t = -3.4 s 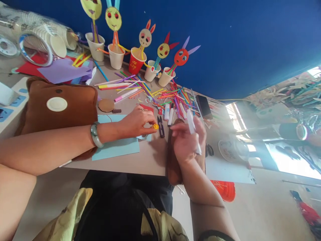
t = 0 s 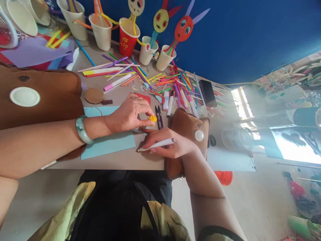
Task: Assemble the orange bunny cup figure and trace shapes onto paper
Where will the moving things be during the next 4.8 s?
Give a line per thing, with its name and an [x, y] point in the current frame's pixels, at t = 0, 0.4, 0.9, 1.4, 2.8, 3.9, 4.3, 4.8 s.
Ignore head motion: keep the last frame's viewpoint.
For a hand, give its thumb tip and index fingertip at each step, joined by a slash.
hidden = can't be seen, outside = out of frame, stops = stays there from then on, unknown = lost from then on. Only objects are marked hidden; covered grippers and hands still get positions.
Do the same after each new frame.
white marker with brown tip: [157, 145] [158, 144] [158, 144] [157, 144] [159, 144] [161, 142] [159, 140] [162, 140]
right hand: [152, 152]/[143, 151] [151, 152]/[143, 150] [151, 152]/[143, 150] [151, 152]/[144, 150] [152, 152]/[144, 149] [151, 137]/[151, 139] stops

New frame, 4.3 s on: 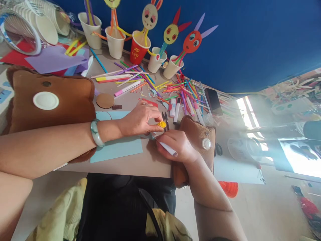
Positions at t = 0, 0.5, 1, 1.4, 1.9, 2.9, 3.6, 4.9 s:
white marker with brown tip: [167, 147] [170, 148] [172, 145] [173, 142] [175, 139] [175, 136] [174, 136] [193, 120]
right hand: [158, 142]/[158, 145] [160, 142]/[160, 145] [162, 142]/[163, 144] [164, 139]/[164, 141] [165, 137]/[164, 138] [166, 133]/[166, 134] [166, 134]/[165, 135] [185, 119]/[184, 119]

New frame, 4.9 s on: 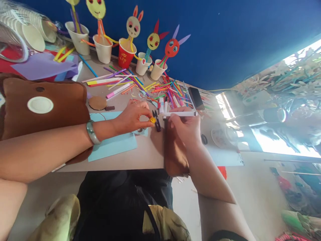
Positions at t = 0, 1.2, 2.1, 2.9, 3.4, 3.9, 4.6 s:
white marker with brown tip: [178, 114] [147, 103] [149, 103] [152, 148] [141, 142] [140, 142] [145, 155]
right hand: [171, 114]/[171, 113] [143, 112]/[144, 111] [144, 113]/[144, 111] [152, 148]/[146, 148] [138, 142]/[141, 139] [138, 140]/[142, 139] [142, 157]/[144, 158]

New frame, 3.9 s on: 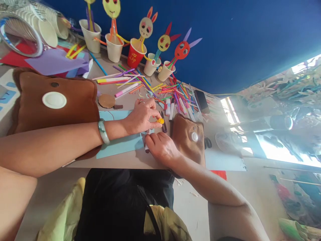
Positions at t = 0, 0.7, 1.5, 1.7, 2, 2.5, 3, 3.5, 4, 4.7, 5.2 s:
white marker with brown tip: [147, 142] [152, 155] [165, 137] [166, 136] [166, 136] [166, 136] [166, 137] [167, 137] [167, 137] [171, 135] [192, 160]
marker with yellow cap: [160, 121] [161, 121] [159, 117] [158, 117] [159, 118] [156, 117] [158, 122] [158, 124] [159, 125] [160, 128] [161, 129]
left hand: [161, 124]/[159, 121] [161, 124]/[159, 120] [159, 119]/[158, 116] [160, 118]/[157, 115] [162, 117]/[157, 115] [160, 117]/[155, 116] [160, 124]/[156, 122] [160, 126]/[158, 124] [159, 127]/[158, 124] [161, 132]/[158, 127] [160, 133]/[159, 129]
right hand: [145, 140]/[149, 140] [149, 157]/[151, 158] [161, 145]/[156, 142] [159, 144]/[155, 140] [160, 143]/[155, 139] [159, 143]/[155, 139] [159, 143]/[155, 140] [160, 143]/[156, 140] [161, 143]/[155, 139] [164, 140]/[160, 137] [187, 162]/[181, 149]

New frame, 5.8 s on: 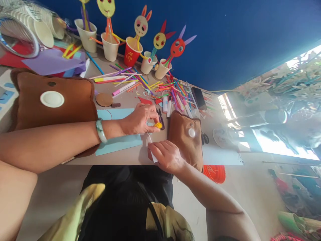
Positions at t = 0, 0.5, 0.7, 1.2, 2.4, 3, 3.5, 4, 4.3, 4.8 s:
white marker with brown tip: [152, 149] [151, 151] [150, 153] [153, 150] [151, 146] [154, 148] [157, 146] [175, 118] [165, 109] [158, 106]
right hand: [153, 150]/[149, 148] [149, 158]/[147, 152] [149, 154]/[148, 154] [150, 154]/[149, 149] [154, 146]/[149, 146] [158, 149]/[153, 152] [158, 147]/[153, 148] [172, 117]/[173, 118] [158, 110]/[161, 112] [152, 112]/[156, 114]

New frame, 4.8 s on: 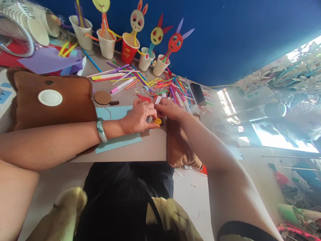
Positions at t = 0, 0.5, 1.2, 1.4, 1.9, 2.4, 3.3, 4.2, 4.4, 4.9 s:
white marker with brown tip: [157, 102] [153, 103] [153, 103] [156, 102] [164, 108] [170, 117] [171, 126] [170, 123] [167, 127] [163, 128]
marker with yellow cap: [158, 121] [158, 121] [158, 121] [158, 122] [158, 121] [158, 121] [158, 121] [156, 118] [155, 117] [151, 109]
left hand: [159, 126]/[154, 122] [160, 125]/[153, 122] [160, 126]/[154, 122] [159, 126]/[154, 122] [159, 125]/[153, 122] [159, 125]/[154, 121] [161, 126]/[154, 121] [159, 121]/[153, 119] [157, 119]/[152, 118] [154, 107]/[149, 107]
right hand: [151, 109]/[155, 111] [144, 109]/[150, 111] [145, 110]/[152, 112] [148, 110]/[154, 111] [156, 111]/[160, 114] [160, 115]/[164, 119] [163, 122]/[166, 127] [164, 124]/[160, 120] [160, 132]/[156, 130] [157, 137]/[152, 132]

